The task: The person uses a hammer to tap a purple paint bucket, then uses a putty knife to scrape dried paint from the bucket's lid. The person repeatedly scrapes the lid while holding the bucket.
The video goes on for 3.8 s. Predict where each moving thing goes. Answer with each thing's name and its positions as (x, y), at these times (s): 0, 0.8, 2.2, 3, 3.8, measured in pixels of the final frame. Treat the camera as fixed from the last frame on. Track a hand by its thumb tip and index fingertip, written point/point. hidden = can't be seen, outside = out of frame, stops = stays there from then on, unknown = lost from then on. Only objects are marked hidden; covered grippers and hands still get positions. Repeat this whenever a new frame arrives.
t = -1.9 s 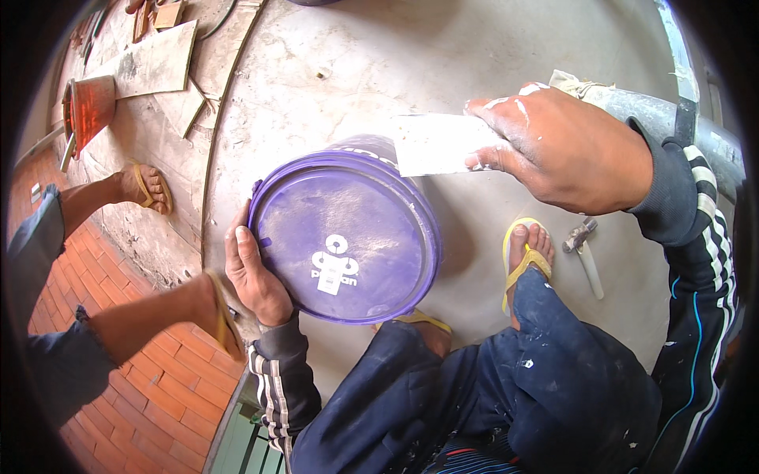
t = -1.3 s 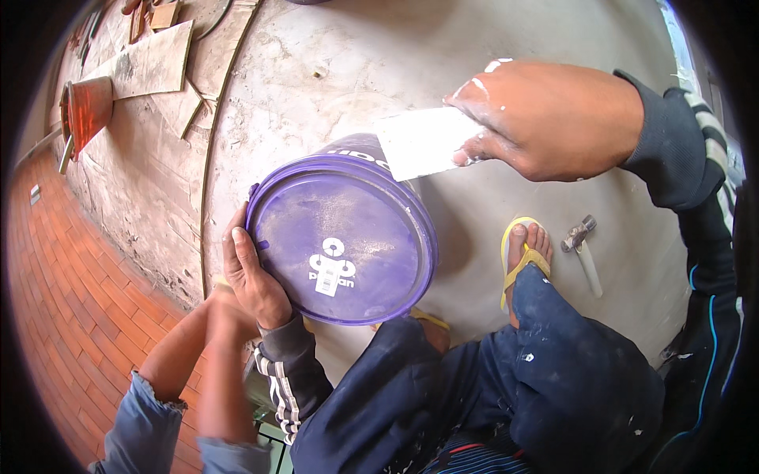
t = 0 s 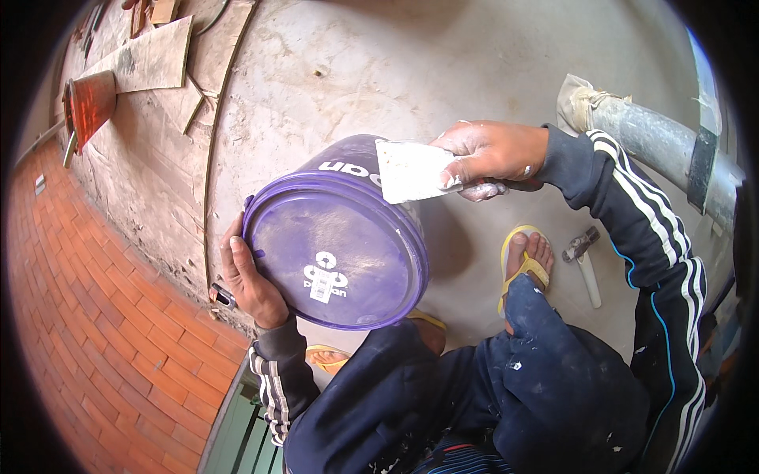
putty knife with red handle: (436, 171) (422, 147) (419, 136) (420, 139) (402, 132)
right hand: (441, 185)/(432, 188) (451, 152)/(454, 134) (445, 164)/(432, 117) (447, 159)/(446, 111) (429, 145)/(455, 139)

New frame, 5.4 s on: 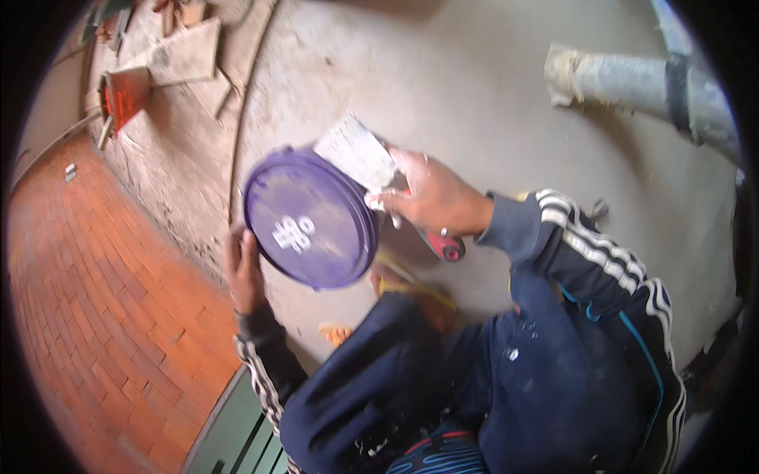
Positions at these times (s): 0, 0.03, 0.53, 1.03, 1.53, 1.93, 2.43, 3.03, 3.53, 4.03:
putty knife with red handle: (379, 178) (377, 181) (407, 191) (394, 179) (393, 178) (399, 179) (403, 169) (392, 161) (381, 161) (399, 152)
left hand: (243, 240)/(247, 227) (240, 238)/(244, 224) (230, 240)/(235, 208) (227, 240)/(238, 205) (227, 239)/(241, 203) (223, 249)/(234, 216) (230, 244)/(238, 213) (232, 246)/(240, 208) (227, 254)/(234, 217) (232, 254)/(242, 214)
right hand: (369, 200)/(358, 164) (372, 206)/(360, 171) (422, 203)/(418, 182) (431, 205)/(426, 184) (415, 194)/(423, 185) (406, 191)/(403, 197) (409, 180)/(408, 184) (406, 177)/(398, 165) (405, 183)/(409, 172) (423, 172)/(426, 145)

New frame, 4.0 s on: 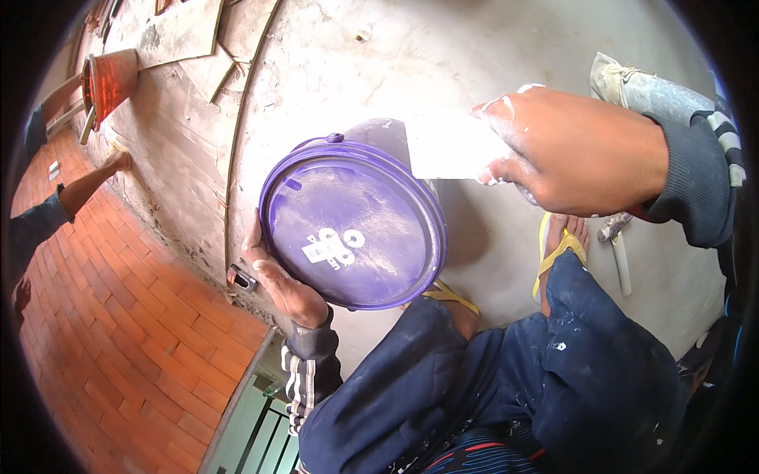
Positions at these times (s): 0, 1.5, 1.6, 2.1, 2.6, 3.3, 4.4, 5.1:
putty knife with red handle: (472, 147) (461, 127) (466, 135) (440, 132) (444, 118) (446, 139) (438, 136) (482, 185)
left hand: (251, 263)/(257, 211) (251, 268)/(255, 220) (256, 258)/(261, 209) (251, 269)/(256, 217) (258, 274)/(264, 217) (258, 270)/(260, 218) (259, 263)/(261, 221) (273, 241)/(274, 200)
right hand: (505, 175)/(499, 143) (489, 151)/(480, 136) (495, 155)/(490, 143) (486, 159)/(461, 125) (481, 129)/(486, 120) (463, 152)/(473, 157) (446, 150)/(449, 157) (489, 204)/(480, 206)

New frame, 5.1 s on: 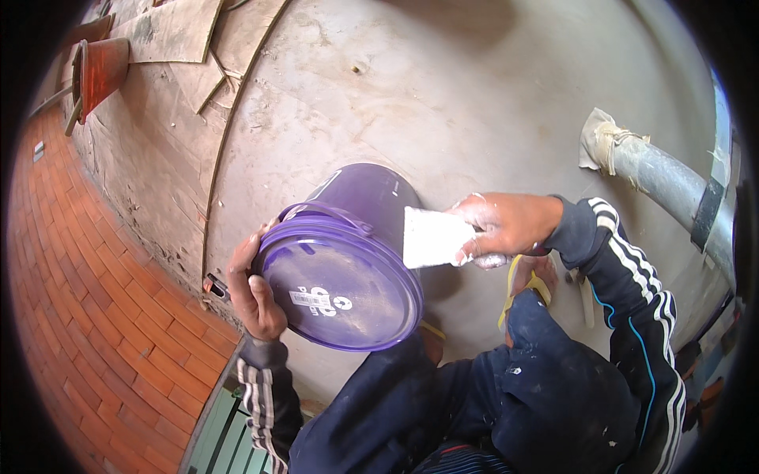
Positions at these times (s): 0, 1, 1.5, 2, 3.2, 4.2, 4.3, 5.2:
putty knife with red handle: (453, 238) (455, 245) (453, 240) (454, 220) (438, 226) (460, 233) (458, 231) (450, 227)
left hand: (253, 279)/(254, 234) (240, 301)/(241, 254) (243, 300)/(241, 252) (250, 303)/(245, 244) (253, 302)/(242, 253) unknown
right hand: (457, 258)/(448, 257) (470, 268)/(460, 252) (471, 269)/(465, 251) (471, 253)/(472, 230) (443, 244)/(440, 246) (462, 254)/(469, 231) (463, 252)/(472, 230) (444, 247)/(446, 247)

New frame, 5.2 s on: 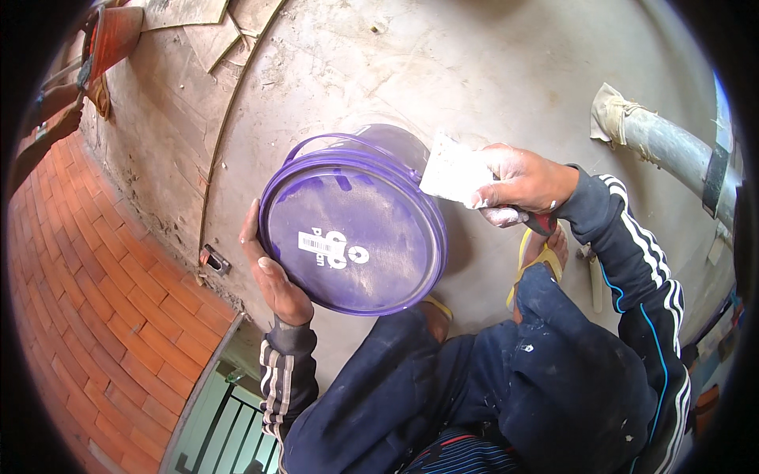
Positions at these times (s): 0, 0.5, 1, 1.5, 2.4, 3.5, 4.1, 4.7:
putty knife with red handle: (474, 181) (463, 200) (417, 104) (394, 104) (506, 256) (500, 232) (504, 228) (518, 227)
left hand: (257, 260)/(256, 202) (260, 259)/(256, 206) (248, 236)/(265, 214) (242, 202)/(261, 174) (269, 203)/(262, 161) (230, 213)/(262, 169) (237, 217)/(263, 170) (235, 223)/(261, 172)
right hand: (469, 201)/(469, 203) (467, 225)/(444, 204) (393, 132)/(399, 121) (378, 126)/(375, 134) (517, 274)/(510, 239) (500, 248)/(475, 211) (498, 242)/(481, 234) (523, 242)/(515, 233)

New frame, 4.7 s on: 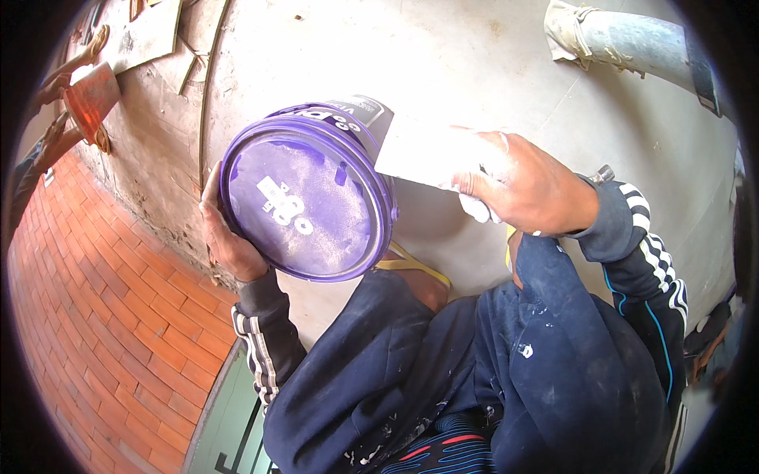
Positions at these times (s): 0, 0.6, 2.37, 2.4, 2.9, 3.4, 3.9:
putty knife with red handle: (448, 158) (443, 144) (419, 114) (427, 110) (430, 134) (455, 99) (418, 111)
right hand: (454, 172)/(450, 166) (454, 168)/(446, 157) (451, 134)/(445, 122) (451, 135)/(444, 121) (432, 150)/(431, 157) (469, 131)/(464, 115) (430, 131)/(428, 122)

